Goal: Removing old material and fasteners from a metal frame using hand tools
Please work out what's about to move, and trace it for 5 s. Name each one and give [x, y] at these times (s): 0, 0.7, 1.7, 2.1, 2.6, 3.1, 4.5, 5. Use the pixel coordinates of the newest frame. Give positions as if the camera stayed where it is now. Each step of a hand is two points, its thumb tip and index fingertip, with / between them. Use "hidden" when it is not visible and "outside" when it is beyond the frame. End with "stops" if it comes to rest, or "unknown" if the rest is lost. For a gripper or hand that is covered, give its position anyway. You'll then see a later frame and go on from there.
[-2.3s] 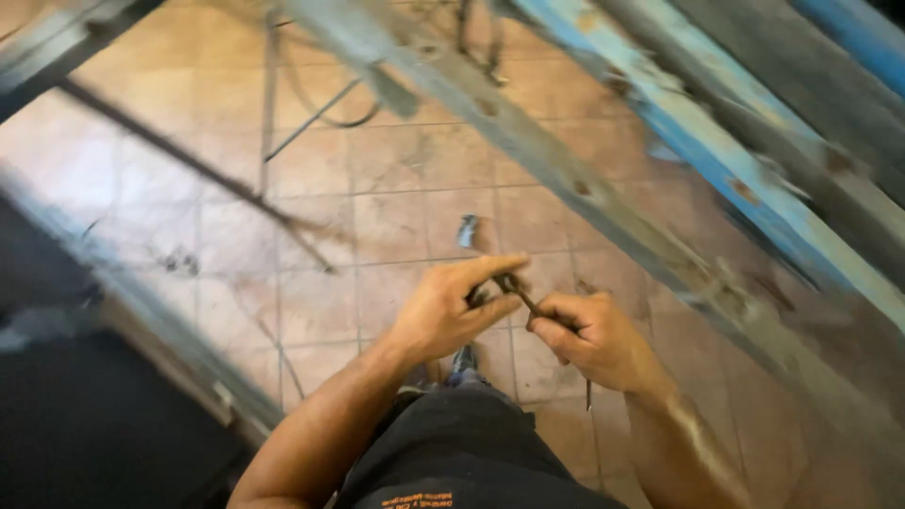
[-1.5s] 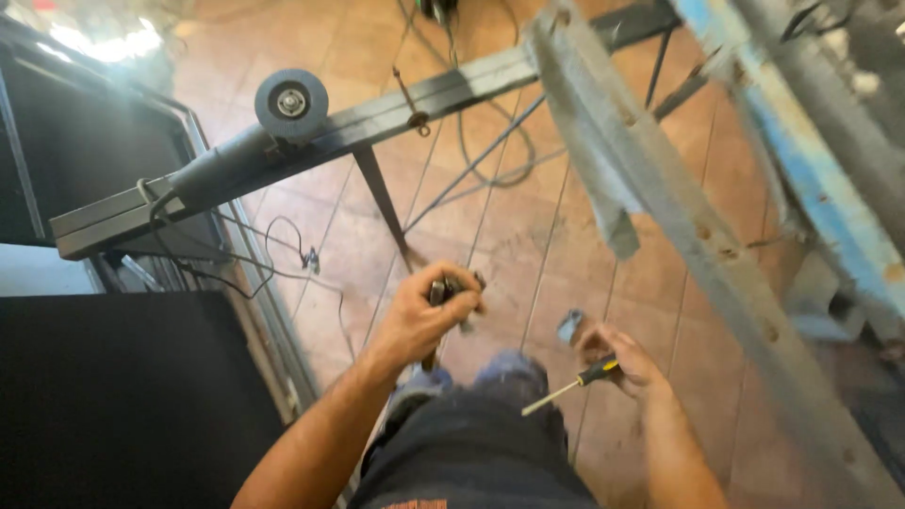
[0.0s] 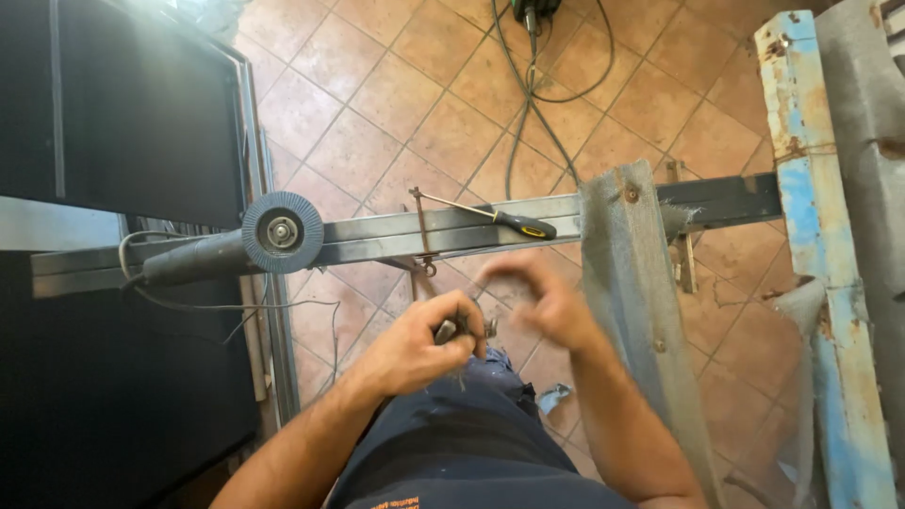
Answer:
yellow-handled pliers: [452, 331] [466, 432] outside outside outside outside outside outside
long rusty eye bolt: [484, 328] hidden outside outside hidden hidden hidden hidden
left hand: [472, 347]/[482, 339] [488, 406]/[493, 398] outside outside outside outside outside outside
right hand: [504, 314]/[488, 262] [456, 441]/[476, 394] outside outside outside outside outside outside

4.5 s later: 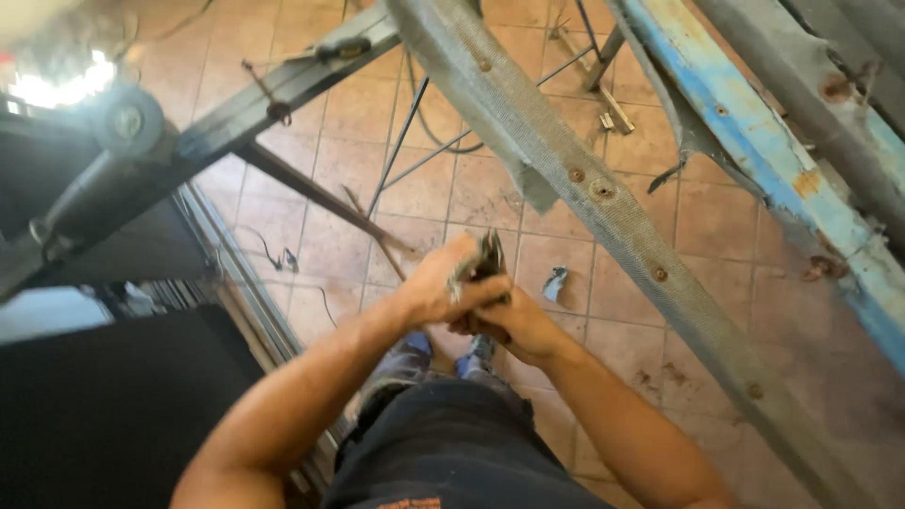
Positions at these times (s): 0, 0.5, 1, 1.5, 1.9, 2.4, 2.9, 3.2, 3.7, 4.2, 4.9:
yellow-handled pliers: [489, 271] [495, 277] [496, 253] [482, 278] [466, 267] [457, 238] [458, 241] [455, 244] [459, 244] [445, 284] outside
long rusty eye bolt: hidden hidden hidden [417, 261] [435, 276] [434, 247] [438, 248] [433, 251] [435, 253] [423, 285] [583, 462]
left hand: [514, 288]/[501, 273] [510, 295]/[529, 290] [509, 267]/[507, 256] [422, 263]/[437, 249] [410, 263]/[411, 258] [410, 257]/[415, 255] [412, 253]/[408, 251] [414, 259]/[413, 259] [427, 268]/[425, 271] [423, 288]/[426, 284] [581, 398]/[569, 393]
right hand: [472, 309]/[460, 292] [489, 302]/[463, 323] [494, 285]/[472, 309] [464, 299]/[458, 276] [432, 291]/[439, 273] [438, 239]/[446, 232] [451, 237]/[455, 234] [449, 238]/[452, 236] [450, 242]/[454, 239] [431, 281]/[437, 277] outside/[599, 485]

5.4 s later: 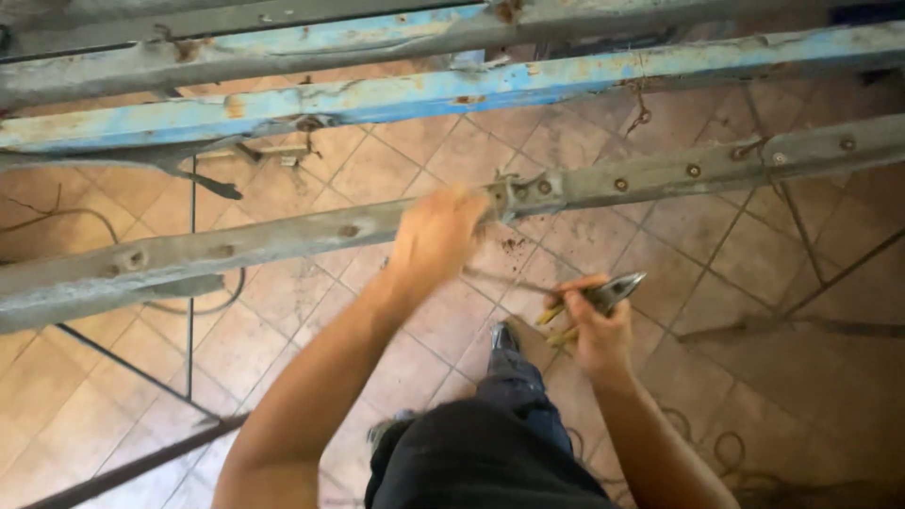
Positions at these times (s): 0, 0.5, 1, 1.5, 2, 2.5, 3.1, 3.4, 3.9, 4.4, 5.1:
yellow-handled pliers: [594, 300] [666, 202] [649, 185] [655, 199] [650, 230] [635, 252] [650, 238] [665, 224] [640, 204] [525, 257] [430, 398]
long rusty eye bolt: [518, 284] [594, 195] [586, 187] [597, 199] [596, 220] [582, 234] [579, 211] [574, 196] [559, 191] [453, 258] [337, 409]
large rusty washer: hidden hidden hidden [501, 184] [509, 193] [517, 196] [495, 161] [505, 162] [482, 190] [443, 255] [331, 407]
left hand: [492, 223]/[479, 220] [507, 209]/[500, 182] [507, 212]/[500, 182] [510, 200]/[501, 175] [505, 209]/[512, 177] [508, 212]/[520, 179] [488, 148]/[495, 156] [506, 156]/[509, 156] [502, 188]/[501, 175] [425, 257]/[427, 238] [268, 416]/[255, 395]
right hand: [560, 297]/[555, 296] [637, 198]/[637, 199] [618, 183]/[620, 182] [630, 191]/[628, 196] [626, 215]/[628, 217] [609, 235]/[612, 238] [616, 217]/[622, 221] [615, 211]/[626, 214] [607, 193]/[610, 196] [492, 269]/[489, 262] [393, 405]/[393, 399]

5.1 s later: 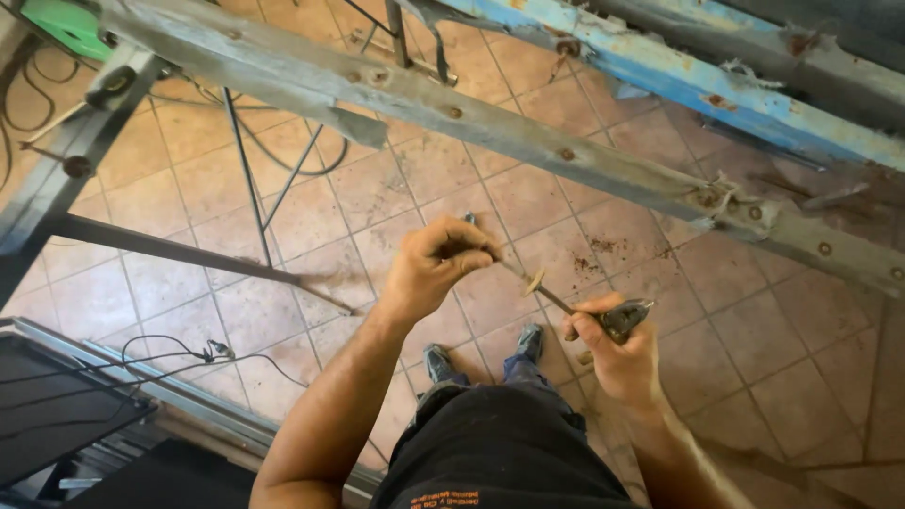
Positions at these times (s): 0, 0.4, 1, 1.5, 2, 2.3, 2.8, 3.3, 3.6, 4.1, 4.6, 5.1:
yellow-handled pliers: [617, 322] [548, 346] [440, 283] [362, 156] [287, 113] [203, 123] [83, 130] [30, 90] [48, 77] stops
long rusty eye bolt: [539, 287] [458, 312] [338, 288] [271, 177] [188, 134] [109, 141] outside outside outside outside stops
large rusty washer: [534, 283] [455, 310] [334, 287] [269, 176] [186, 135] [106, 142] outside outside outside outside stops
left hand: [496, 259]/[489, 237] [408, 289]/[402, 277] [269, 280]/[261, 281] [196, 170]/[199, 176] [99, 131]/[93, 114] [21, 143]/[17, 119] outside outside outside outside outside outside
right hand: [574, 313]/[577, 307] [508, 331]/[512, 324] [406, 290]/[409, 288] [330, 171]/[332, 168] [263, 132]/[263, 132] [183, 140]/[188, 139] [67, 142]/[79, 145] [17, 112]/[11, 112] [38, 95]/[36, 92] [35, 97]/[31, 97] stops

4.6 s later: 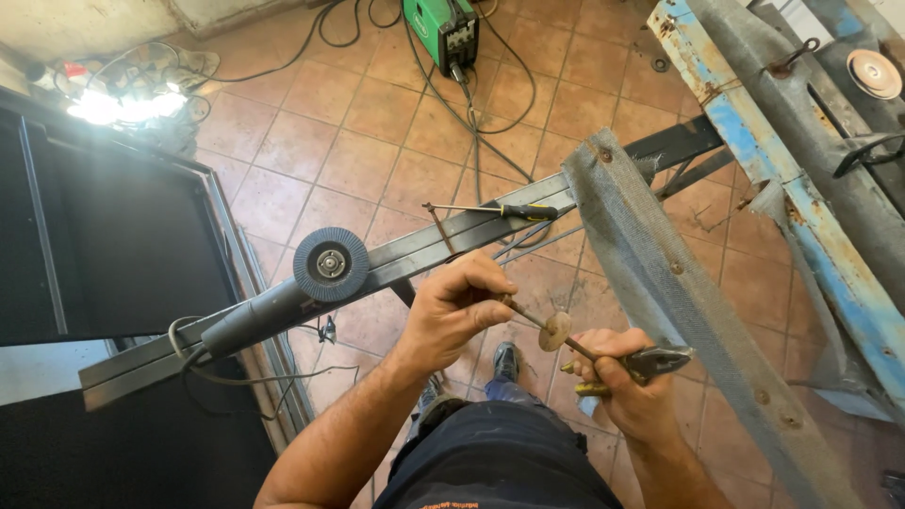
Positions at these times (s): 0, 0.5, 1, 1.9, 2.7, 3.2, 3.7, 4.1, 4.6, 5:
yellow-handled pliers: [636, 368] [630, 353] [627, 352] [626, 351] [607, 355] [572, 374] [592, 359] [567, 339] [500, 322] [475, 299]
long rusty eye bolt: [554, 331] [550, 319] [543, 319] [542, 321] [523, 322] [488, 339] [507, 325] [492, 299] [442, 267] [435, 253]
large rusty washer: [554, 331] [549, 320] [544, 320] [542, 321] [523, 321] [495, 333] [505, 322] [491, 299] [452, 274] [444, 255]
left hand: [510, 314]/[512, 290] [507, 298]/[518, 277] [501, 280]/[480, 297] [503, 302]/[485, 290] [484, 310]/[474, 293] [453, 311]/[435, 323] [474, 309]/[469, 291] [466, 274]/[444, 281] [405, 234]/[406, 224] [399, 218]/[416, 199]
right hand: [599, 357]/[600, 355] [592, 346]/[595, 347] [592, 347]/[591, 344] [589, 344]/[589, 342] [570, 345]/[574, 345] [538, 360]/[542, 362] [552, 352]/[557, 350] [527, 329]/[534, 325] [473, 307]/[479, 307] [455, 280]/[461, 282]

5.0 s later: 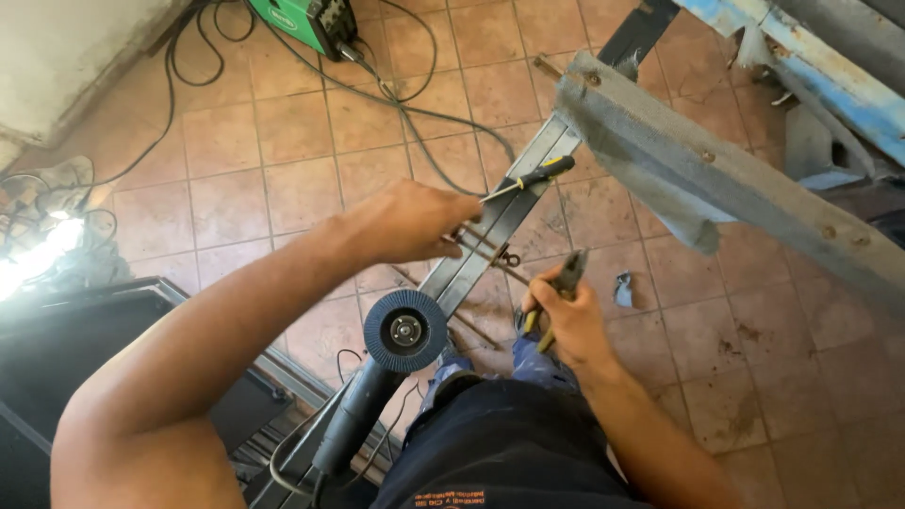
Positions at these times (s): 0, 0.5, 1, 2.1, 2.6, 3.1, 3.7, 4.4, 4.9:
black and yellow screwdriver: [519, 182] [519, 182] [519, 182] [519, 182] [524, 178] [668, 305] outside outside outside
yellow-handled pliers: [559, 288] [518, 286] [518, 281] [533, 287] [594, 323] [741, 385] outside outside outside
long rusty eye bolt: [502, 266] [466, 260] [473, 262] [477, 259] [477, 259] hidden hidden hidden hidden
large rusty washer: [496, 259] [459, 255] [455, 249] [442, 235] [441, 237] hidden hidden hidden hidden
left hand: [454, 253]/[462, 227] [428, 242]/[428, 231] [446, 261]/[450, 235] [431, 243]/[438, 223] [512, 195]/[502, 185] [664, 294]/[652, 292] outside outside outside
right hand: [529, 280]/[534, 278] [492, 280]/[494, 276] [492, 274]/[495, 274] [511, 280]/[514, 276] [572, 318]/[567, 311] [726, 384]/[752, 343] outside outside outside

